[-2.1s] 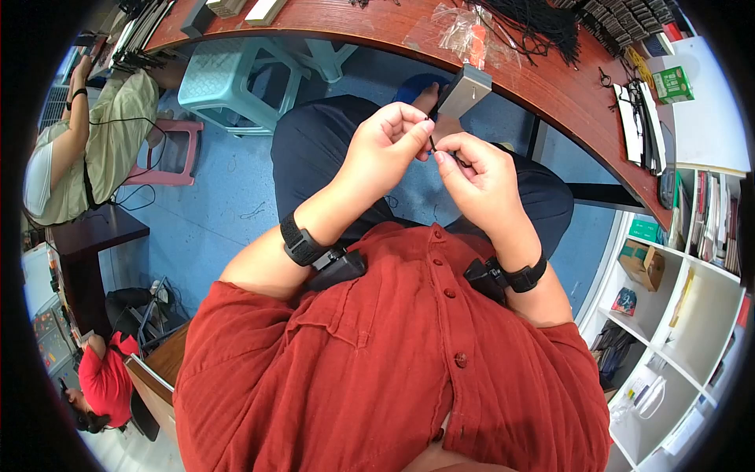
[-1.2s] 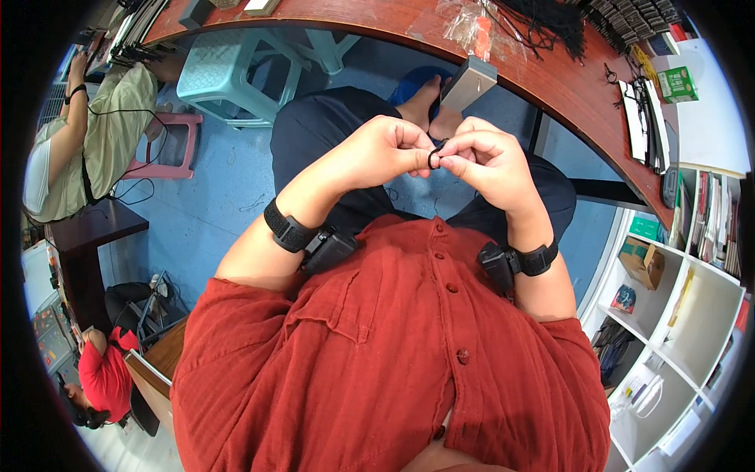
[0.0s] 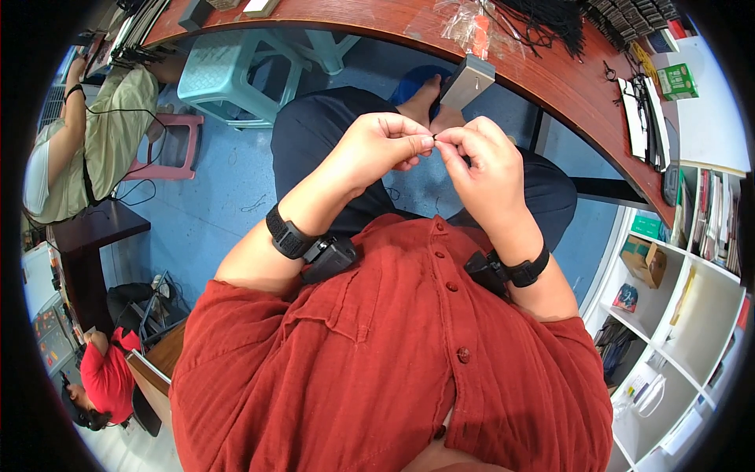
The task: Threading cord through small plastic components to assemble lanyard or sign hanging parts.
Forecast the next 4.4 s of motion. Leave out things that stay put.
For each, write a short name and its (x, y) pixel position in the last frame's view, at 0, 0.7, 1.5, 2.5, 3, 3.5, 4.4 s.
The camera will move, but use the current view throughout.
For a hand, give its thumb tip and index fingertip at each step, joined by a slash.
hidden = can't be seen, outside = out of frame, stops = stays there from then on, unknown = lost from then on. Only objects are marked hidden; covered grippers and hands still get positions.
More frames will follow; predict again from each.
black cord with plastic clasp: (434, 139) (456, 144) (459, 144) (444, 173) (455, 138) (449, 136) (471, 100)
left hand: (429, 140)/(431, 141) (436, 146)/(430, 144) (436, 138)/(440, 132) (443, 141)/(454, 132) (425, 138)/(424, 139) (435, 145)/(434, 138) (444, 116)/(454, 76)
right hand: (444, 145)/(445, 138) (446, 151)/(450, 143) (454, 143)/(455, 137) (452, 153)/(447, 146) (504, 136)/(489, 140) (475, 107)/(469, 102) (474, 115)/(477, 93)

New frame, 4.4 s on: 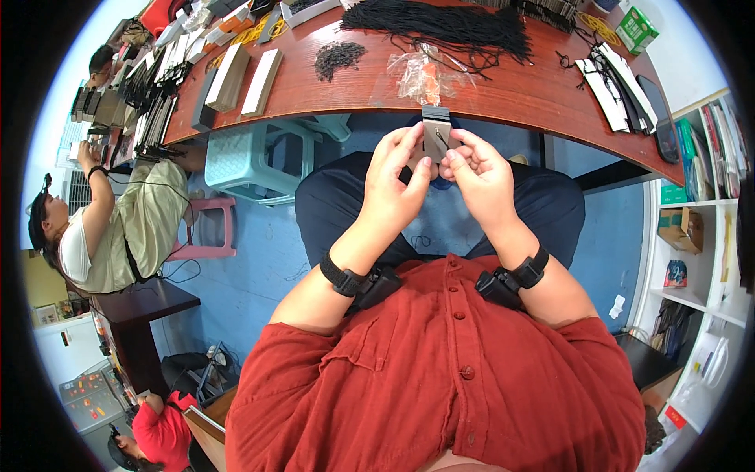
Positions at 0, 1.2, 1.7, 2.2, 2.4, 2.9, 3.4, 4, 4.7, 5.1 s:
black cord with plastic clasp: (444, 142) (449, 150) (452, 184) (447, 201) (433, 198) hidden hidden hidden hidden hidden
long beige card tag: (434, 142) (448, 163) (453, 198) (457, 230) (450, 232) (589, 69) hidden hidden hidden hidden
long beige card tag: hidden hidden hidden hidden hidden hidden (250, 57) (444, 152) (442, 146) (435, 134)
black cord: hidden hidden hidden hidden hidden hidden hidden hidden (471, 71) (504, 85)
left hand: (425, 163)/(422, 126) (434, 142)/(435, 144) (442, 197)/(453, 182) (442, 198)/(437, 197) (424, 173)/(428, 181) (303, 77)/(296, 64) (251, 79)/(230, 63) (435, 157)/(439, 158) (434, 149)/(432, 150) (469, 144)/(488, 153)
right hand: (450, 154)/(449, 134) (453, 166)/(460, 185) (447, 192)/(451, 191) (443, 186)/(439, 211) (447, 195)/(447, 212) (557, 85)/(578, 79) (548, 101)/(545, 88) (449, 147)/(451, 149) (488, 87)/(497, 89) (525, 94)/(528, 99)

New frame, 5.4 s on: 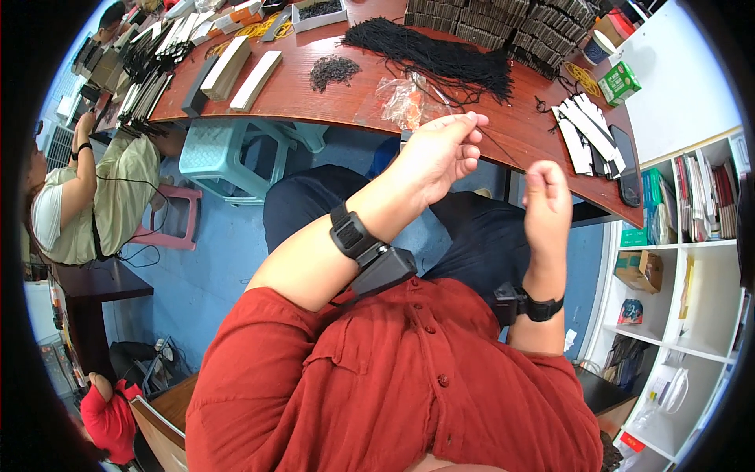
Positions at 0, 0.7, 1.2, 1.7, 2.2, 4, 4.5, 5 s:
black cord: (504, 149) (458, 183) (419, 209) (419, 215) (428, 215) (418, 210) stops
left hand: (471, 114)/(483, 121) (368, 154)/(380, 150) (416, 209)/(423, 205) (418, 208)/(423, 203) (374, 60)/(372, 57) (402, 204)/(398, 201) (402, 210)/(398, 204) (403, 205)/(407, 196)
right hand: (527, 170)/(524, 176) (542, 190)/(536, 192) (424, 204)/(437, 197) (424, 204)/(419, 213) (429, 216)/(429, 225) (418, 210)/(414, 213) stops

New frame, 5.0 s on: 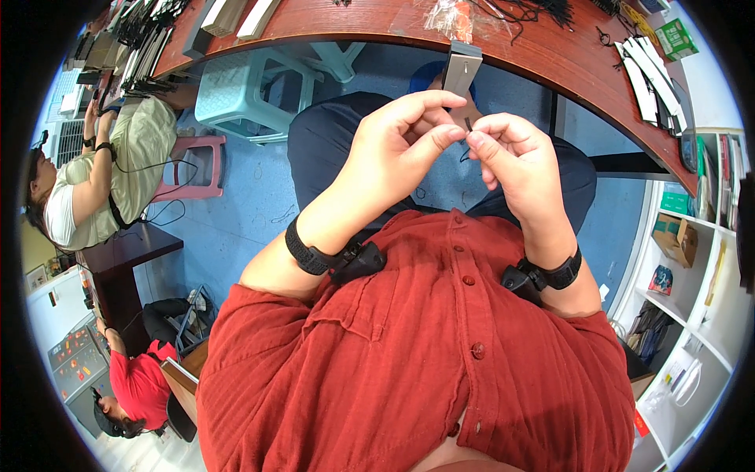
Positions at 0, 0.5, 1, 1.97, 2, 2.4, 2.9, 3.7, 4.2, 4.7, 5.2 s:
black cord: (468, 137) (461, 126) (463, 127) (448, 147) (448, 147) (448, 151) (468, 148) (478, 137) (463, 134) (464, 133) (463, 167)
small black plastic clasp: (465, 130) (457, 119) (449, 123) hidden hidden hidden hidden (461, 129) (453, 135) (448, 127) (455, 133)
left hand: (456, 129)/(460, 119) (461, 130)/(466, 122) (443, 123)/(445, 122) (439, 160)/(436, 157) (435, 156)/(432, 153) (442, 157)/(439, 157) (446, 151)/(444, 148) (450, 135)/(455, 125) (442, 133)/(443, 131) (438, 124)/(437, 120) (444, 134)/(440, 128)
right hand: (470, 137)/(466, 135) (472, 127)/(459, 123) (475, 137)/(477, 130) (450, 149)/(450, 149) (448, 146)/(449, 146) (459, 157)/(462, 151) (457, 159)/(456, 147) (467, 134)/(471, 135) (467, 135)/(468, 133) (472, 136)/(468, 129) (459, 137)/(457, 134)

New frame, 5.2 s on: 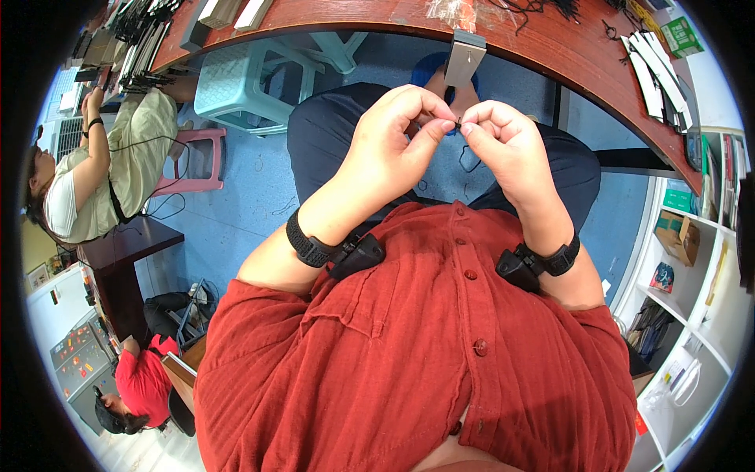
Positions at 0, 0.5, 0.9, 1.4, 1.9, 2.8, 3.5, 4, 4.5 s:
long beige card tag: (464, 65) (464, 65) (464, 65) (464, 65) (464, 65) (464, 65) (455, 80) (462, 80) (465, 68)
black cord: (466, 158) (466, 159) (464, 161) (461, 152) (454, 127) (465, 101) (472, 72) (472, 76) (477, 87)
small black plastic clasp: (458, 124) (458, 125) (454, 123) (453, 135) (435, 112) (446, 128) hidden hidden hidden
left hand: (446, 124)/(442, 118) (449, 138)/(457, 107) (449, 138)/(456, 106) (449, 138)/(457, 123) (437, 117)/(440, 116) (448, 134)/(446, 133) (451, 92)/(449, 48) (450, 86)/(447, 60) (450, 69)/(453, 59)
right hand: (462, 128)/(460, 125) (460, 132)/(459, 124) (461, 128)/(457, 122) (461, 135)/(456, 142) (470, 129)/(468, 141) (477, 91)/(464, 88) (477, 92)/(481, 66) (478, 91)/(480, 67) (476, 100)/(470, 110)

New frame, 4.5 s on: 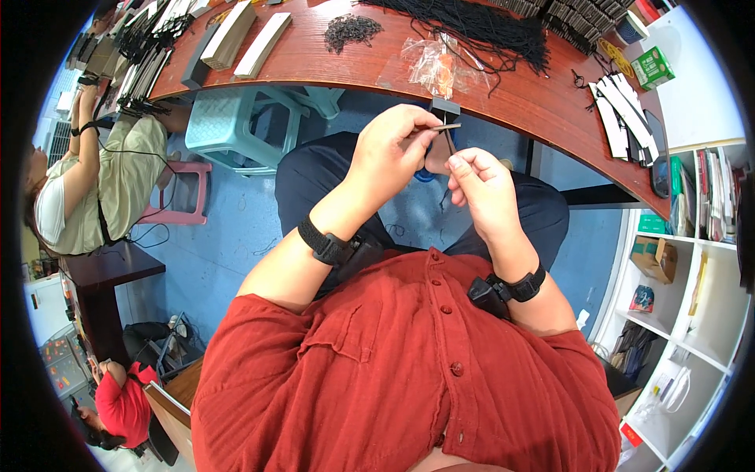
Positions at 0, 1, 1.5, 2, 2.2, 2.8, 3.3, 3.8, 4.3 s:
long beige card tag: (441, 130) (447, 170) (453, 167) hidden hidden hidden (429, 239) (442, 235) (592, 92)
black cord: (452, 146) (455, 147) (447, 154) (451, 191) (445, 200) (443, 202) (446, 202) (433, 197) hidden
left hand: (428, 130)/(431, 121) (439, 136)/(441, 138) (434, 140)/(446, 147) (437, 204)/(455, 183) (431, 202)/(441, 188) (426, 209)/(415, 211) (420, 216)/(418, 212) (418, 166)/(419, 169) (302, 48)/(290, 33)
right hand: (450, 158)/(445, 167) (458, 150)/(463, 170) (454, 164)/(460, 185) (439, 186)/(445, 181) (432, 197)/(436, 175) (435, 180)/(430, 212) (439, 176)/(428, 214) (421, 212)/(447, 218) (582, 112)/(595, 90)

